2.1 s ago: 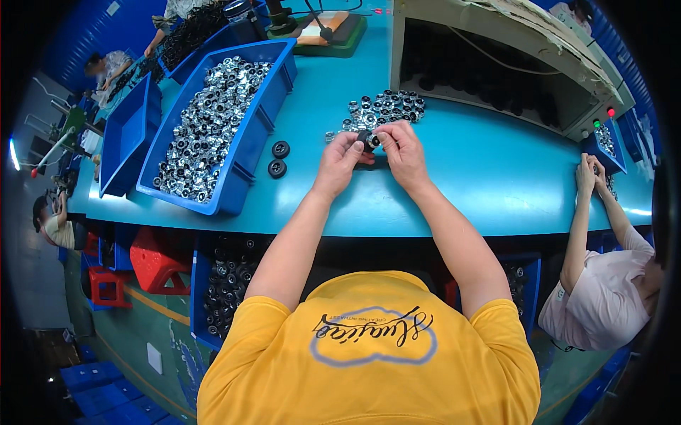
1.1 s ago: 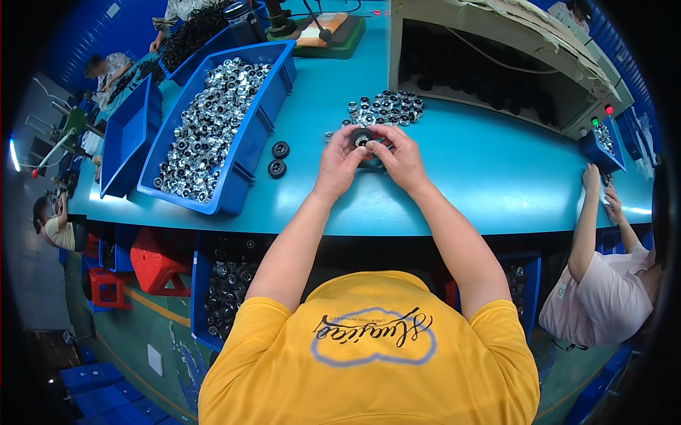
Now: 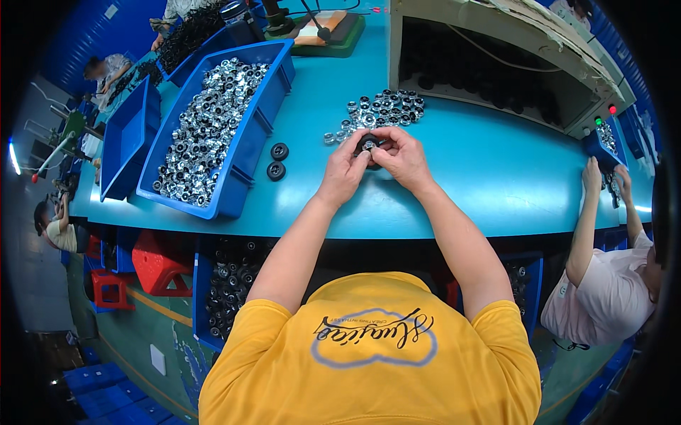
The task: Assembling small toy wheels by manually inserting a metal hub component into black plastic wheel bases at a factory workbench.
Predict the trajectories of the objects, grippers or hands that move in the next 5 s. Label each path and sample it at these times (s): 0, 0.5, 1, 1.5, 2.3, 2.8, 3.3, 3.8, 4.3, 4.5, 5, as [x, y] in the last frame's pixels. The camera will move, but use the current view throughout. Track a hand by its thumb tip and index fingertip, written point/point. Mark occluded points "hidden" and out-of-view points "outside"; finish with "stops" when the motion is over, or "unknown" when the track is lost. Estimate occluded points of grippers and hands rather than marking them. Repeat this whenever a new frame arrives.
right hand: [372, 151]/[372, 137] [372, 152]/[377, 143] [369, 154]/[373, 145] [374, 149]/[376, 142] [372, 149]/[375, 145] [376, 146]/[375, 140] [376, 149]/[375, 140] [379, 145]/[377, 141] [376, 145]/[370, 138] [372, 150]/[369, 140] [380, 137]/[377, 134]

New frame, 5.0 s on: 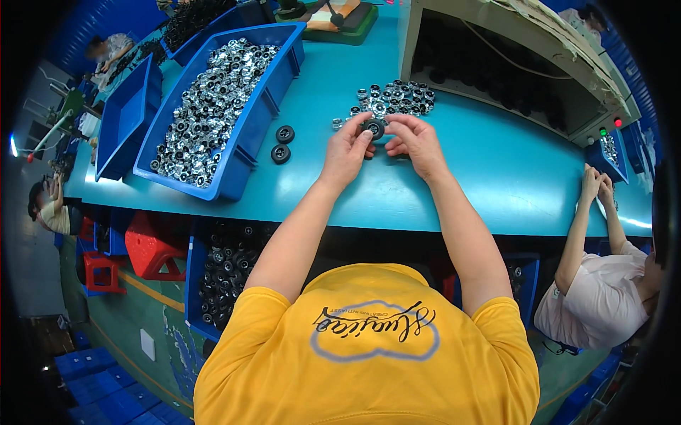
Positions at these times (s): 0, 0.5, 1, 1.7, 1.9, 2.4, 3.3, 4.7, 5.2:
black toy wheel: [373, 129] hidden hidden [291, 106] stops
metal wheel hub: [373, 129] hidden hidden [291, 105] stops
black toy wheel: hidden hidden hidden [390, 109] [384, 121] [385, 126] [379, 127] [371, 128] [370, 129]
metal wheel hub: hidden hidden hidden hidden hidden hidden hidden [399, 128] [378, 129]
left hand: [369, 133]/[373, 120] [295, 106]/[293, 101] [298, 112]/[281, 93] [391, 124]/[391, 111] [381, 131]/[381, 125] [386, 140]/[383, 136] [377, 135]/[380, 134] [359, 125]/[370, 130] [362, 128]/[371, 132]
right hand: [390, 127]/[387, 123] [415, 115]/[415, 111] [429, 98]/[427, 93] [392, 115]/[389, 116] [385, 126]/[386, 127] [389, 129]/[391, 136] [379, 138]/[385, 139] [396, 137]/[403, 124] [381, 140]/[387, 131]

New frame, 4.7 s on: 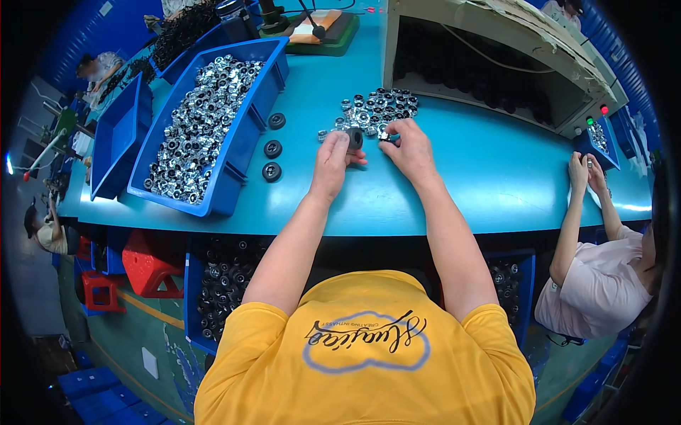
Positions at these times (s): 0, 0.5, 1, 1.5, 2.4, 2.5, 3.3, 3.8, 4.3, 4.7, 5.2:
black toy wheel: [355, 138] [355, 139] [356, 137] [355, 137] [357, 140] [361, 140] [361, 142] [364, 141] [367, 141] [373, 139] [363, 141]
metal wheel hub: [383, 136] [362, 139] [360, 139] [354, 141] [357, 144] [361, 143] [360, 145] [363, 144] stops
left hand: [343, 136]/[355, 140] [347, 138]/[356, 142] [350, 139]/[358, 140] [357, 142]/[360, 132] [359, 145]/[362, 135] [359, 143]/[364, 132] [358, 145]/[363, 133] [362, 148]/[363, 130] [364, 152]/[366, 129] [363, 156]/[368, 132] [370, 157]/[367, 129]
right hand: [381, 145]/[387, 132] [366, 149]/[370, 140] [365, 149]/[370, 143] [363, 150]/[363, 132] [363, 148]/[366, 141] [366, 146]/[367, 140] [364, 147]/[368, 143] [365, 144]/[370, 143] [367, 143]/[371, 140] [368, 146]/[373, 142] [370, 141]/[363, 134]

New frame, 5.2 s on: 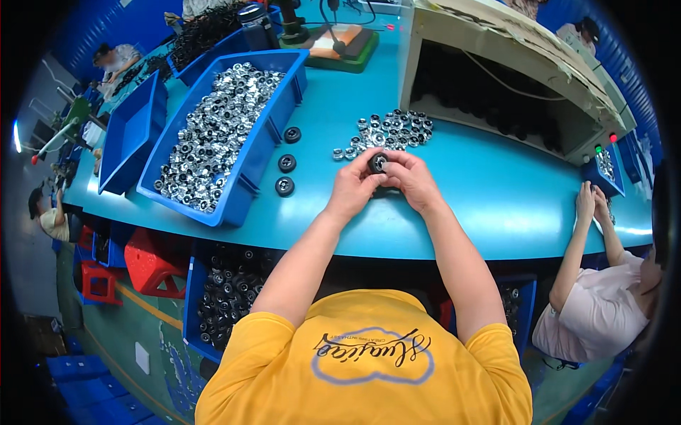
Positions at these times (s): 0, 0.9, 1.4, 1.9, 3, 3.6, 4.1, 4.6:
left hand: [384, 179]/[382, 151] [386, 180]/[385, 156] [385, 182]/[391, 158] [383, 182]/[387, 159] [355, 150]/[382, 157] [365, 157]/[386, 165] [351, 148]/[377, 160] [360, 153]/[380, 160]
right hand: [385, 163]/[378, 155] [380, 161]/[383, 164] [382, 171]/[385, 165] [382, 167]/[385, 164] [370, 166]/[374, 152] [372, 171]/[373, 154] [368, 184]/[366, 150] [372, 170]/[373, 156]

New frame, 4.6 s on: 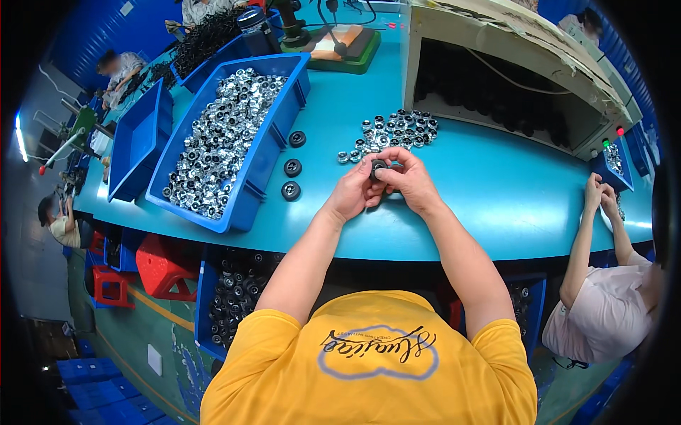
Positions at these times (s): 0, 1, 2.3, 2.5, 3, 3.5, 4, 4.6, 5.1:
black toy wheel: [379, 169] [374, 168] [309, 130] stops
metal wheel hub: [380, 170] [374, 168] [309, 130] stops
black toy wheel: hidden hidden hidden hidden hidden hidden [455, 98] [389, 159] [379, 154]
left hand: [365, 156]/[386, 162] [360, 153]/[385, 157] [317, 149]/[313, 138] [316, 145]/[312, 136] [321, 141]/[312, 135] [383, 175]/[387, 169] [384, 174]/[389, 166] [390, 172]/[390, 169] [380, 161]/[379, 162]
right hand: [377, 172]/[378, 159] [389, 169]/[380, 150] [395, 159]/[392, 156] [393, 160]/[390, 156] [416, 136]/[415, 129] [430, 93]/[438, 77] [445, 104]/[455, 90] [454, 152]/[458, 141] [423, 121]/[424, 108]

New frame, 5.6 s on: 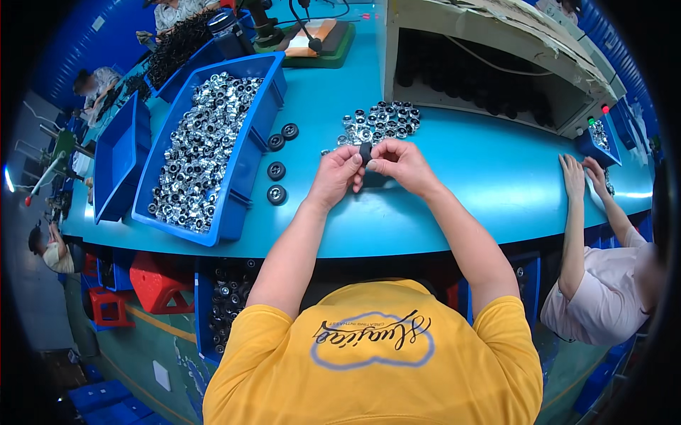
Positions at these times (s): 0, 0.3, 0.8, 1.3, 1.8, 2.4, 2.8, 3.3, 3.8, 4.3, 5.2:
black toy wheel: [366, 154] [371, 159] [374, 159] [340, 162] [346, 163] [351, 162] [353, 164] [355, 165] [357, 164] [361, 160] [367, 159]
metal wheel hub: hidden hidden hidden [390, 144] [356, 162] [352, 168] [352, 170] [354, 169] [356, 168] [362, 161] [367, 162]
left hand: [358, 156]/[363, 158] [365, 161]/[366, 166] [369, 160]/[370, 167] [327, 156]/[338, 160] [334, 157]/[346, 161] [356, 169]/[354, 157] [355, 170]/[355, 155] [357, 170]/[358, 156] [355, 167]/[362, 157] [352, 168]/[356, 157] [362, 174]/[361, 148]
right hand: [369, 162]/[369, 160] [372, 163]/[374, 168] [370, 174]/[381, 172] [394, 152]/[392, 138] [358, 174]/[362, 157] [359, 179]/[362, 168] [360, 176]/[362, 159] [362, 173]/[364, 165] [361, 171]/[365, 164] [360, 169]/[367, 163] [373, 165]/[375, 156]

